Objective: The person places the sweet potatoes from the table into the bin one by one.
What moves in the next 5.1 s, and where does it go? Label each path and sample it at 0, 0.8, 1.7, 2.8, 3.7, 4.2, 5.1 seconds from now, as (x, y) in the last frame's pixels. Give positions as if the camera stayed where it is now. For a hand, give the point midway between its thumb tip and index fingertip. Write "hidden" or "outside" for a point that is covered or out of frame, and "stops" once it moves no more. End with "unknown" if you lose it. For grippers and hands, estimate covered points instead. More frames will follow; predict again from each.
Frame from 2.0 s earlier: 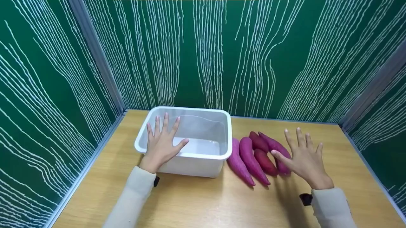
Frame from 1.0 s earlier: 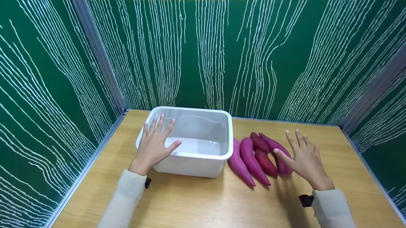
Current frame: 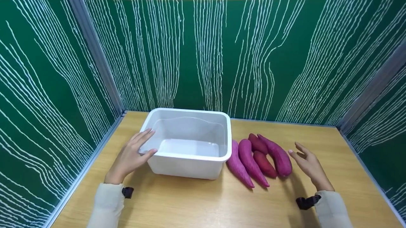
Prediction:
left hand: (164, 139) (165, 152) stops
right hand: (301, 144) (300, 154) (292, 157) (293, 157) (294, 157) stops

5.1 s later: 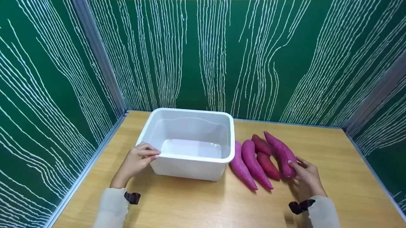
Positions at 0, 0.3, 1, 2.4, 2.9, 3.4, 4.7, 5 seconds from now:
long curved purple sweet potato: (283, 152) (283, 150) (281, 142) (262, 124) (254, 120) (247, 116) (225, 112) (219, 113)
right hand: (300, 158) (300, 155) (299, 146) (282, 127) (274, 124) (267, 120) (245, 115) (239, 116)

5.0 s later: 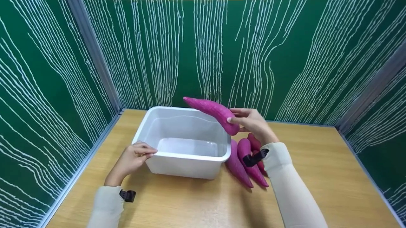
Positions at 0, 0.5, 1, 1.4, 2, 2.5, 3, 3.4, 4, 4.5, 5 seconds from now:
long curved purple sweet potato: (216, 111) (209, 112) (206, 113) (206, 113) (206, 112) (197, 141) stops
right hand: (236, 114) (229, 114) (225, 115) (225, 116) (224, 116) (226, 118) (225, 119) (226, 119) (228, 118) (229, 119) (233, 120)

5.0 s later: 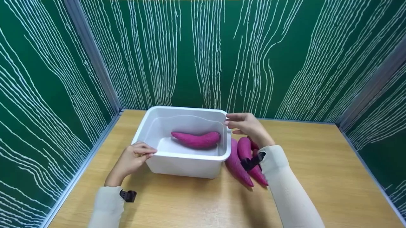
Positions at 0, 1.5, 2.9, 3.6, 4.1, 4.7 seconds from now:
right hand: (233, 119) (257, 134) (271, 157) stops

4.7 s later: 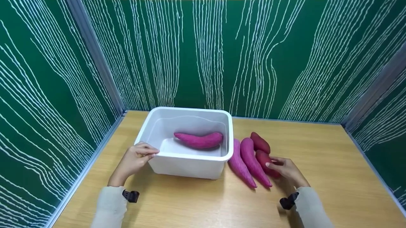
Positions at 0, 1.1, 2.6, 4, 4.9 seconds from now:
short dark red sweet potato: (267, 163) (267, 164) (268, 157) (262, 149) (258, 142)
right hand: (275, 159) (275, 159) (277, 151) (273, 143) (270, 137)

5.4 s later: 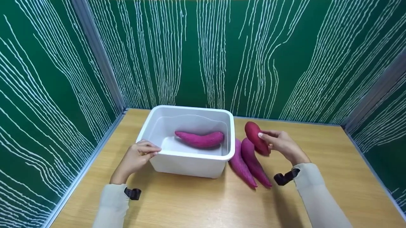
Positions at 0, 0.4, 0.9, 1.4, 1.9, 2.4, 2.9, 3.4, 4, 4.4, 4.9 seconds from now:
short dark red sweet potato: (256, 136) (252, 132) (248, 127) (245, 125) (240, 121) (232, 117) (225, 116) (221, 116) (216, 115) stops
right hand: (267, 132) (263, 128) (259, 124) (256, 121) (250, 117) (242, 113) (235, 112) (230, 112) (226, 112) stops

